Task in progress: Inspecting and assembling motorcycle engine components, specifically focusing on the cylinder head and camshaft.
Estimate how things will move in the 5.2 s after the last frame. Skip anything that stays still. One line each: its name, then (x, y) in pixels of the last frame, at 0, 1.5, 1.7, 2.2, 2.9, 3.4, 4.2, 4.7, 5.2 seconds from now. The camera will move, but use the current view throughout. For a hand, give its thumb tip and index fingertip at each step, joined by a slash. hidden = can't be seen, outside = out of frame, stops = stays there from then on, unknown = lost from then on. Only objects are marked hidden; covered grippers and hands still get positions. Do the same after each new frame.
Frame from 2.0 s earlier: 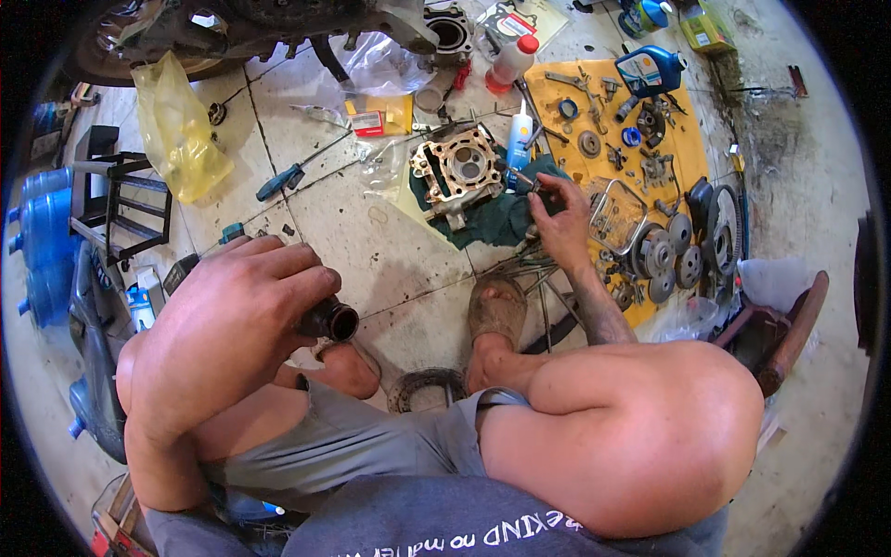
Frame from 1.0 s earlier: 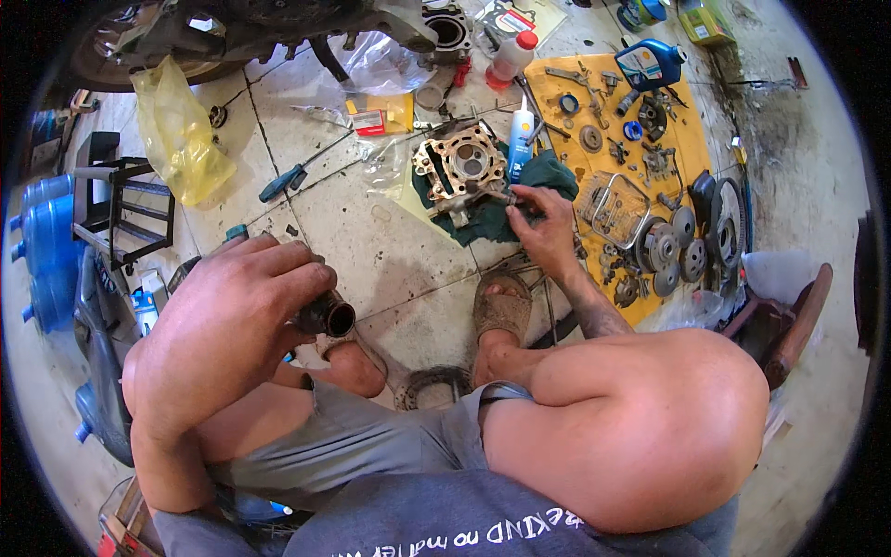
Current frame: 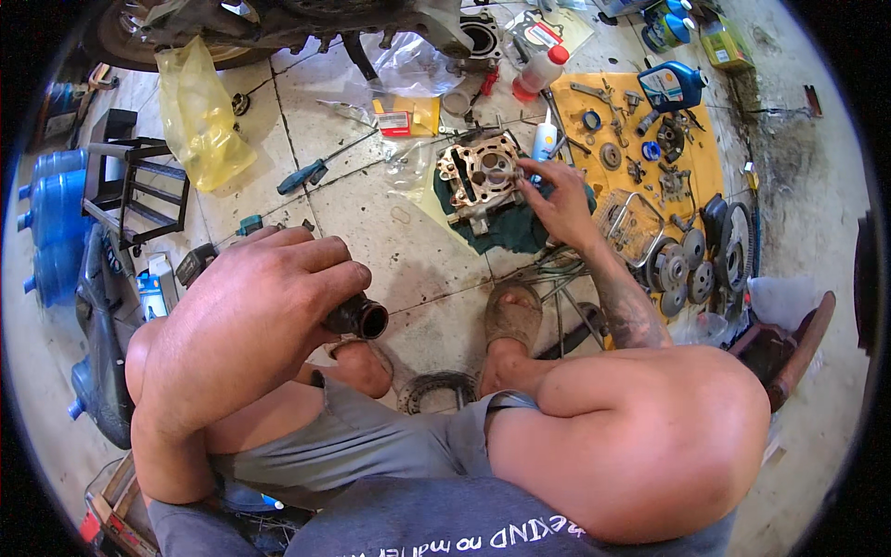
small dark-handled brush: (518, 173) (514, 160) (526, 195) (526, 169) (479, 170) (480, 170) (488, 164) (485, 163) (486, 183)
right hand: (520, 186)/(518, 164) (518, 170)/(521, 152) (525, 201)/(523, 182) (521, 177)/(533, 160) (483, 178)/(489, 160) (479, 182)/(483, 162) (493, 177)/(496, 157) (485, 178)/(490, 159) (491, 192)/(492, 170)

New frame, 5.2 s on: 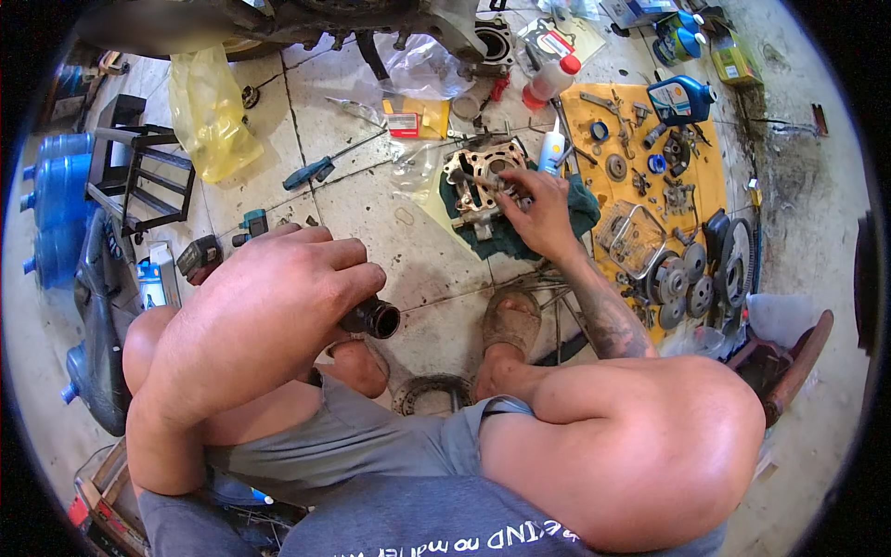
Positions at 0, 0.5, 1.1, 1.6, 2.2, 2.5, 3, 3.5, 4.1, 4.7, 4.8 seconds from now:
small dark-handled brush: (496, 188) (512, 196) (500, 203) (505, 203) (506, 196) (507, 207) (530, 216) (521, 204) (535, 213) (519, 220) (528, 219)
right hand: (501, 197)/(502, 176) (512, 206)/(513, 184) (510, 216)/(508, 194) (515, 210)/(515, 191) (510, 209)/(510, 190) (516, 219)/(517, 199) (533, 231)/(536, 210) (525, 217)/(530, 196) (535, 227)/(544, 207) stops

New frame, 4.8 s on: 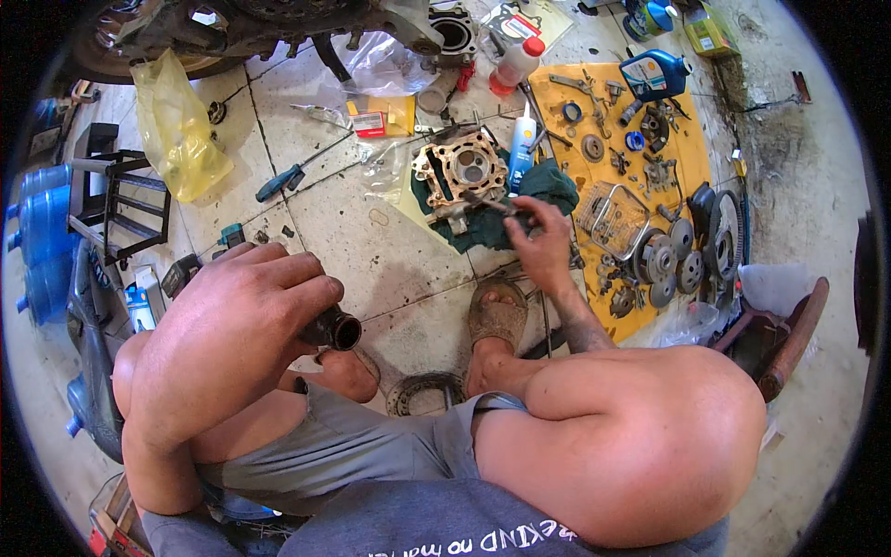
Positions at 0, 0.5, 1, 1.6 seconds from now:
small dark-handled brush: (503, 209) (529, 182) (532, 190) (529, 138)
dark open-necked bottle: (334, 329) (330, 330) (324, 334) (290, 282)
left hand: (304, 352)/(320, 306) (302, 353)/(315, 308) (296, 353)/(308, 309) (274, 319)/(289, 261)
right hand: (509, 221)/(515, 200) (531, 194)/(539, 176) (530, 198)/(536, 180) (542, 146)/(551, 131)

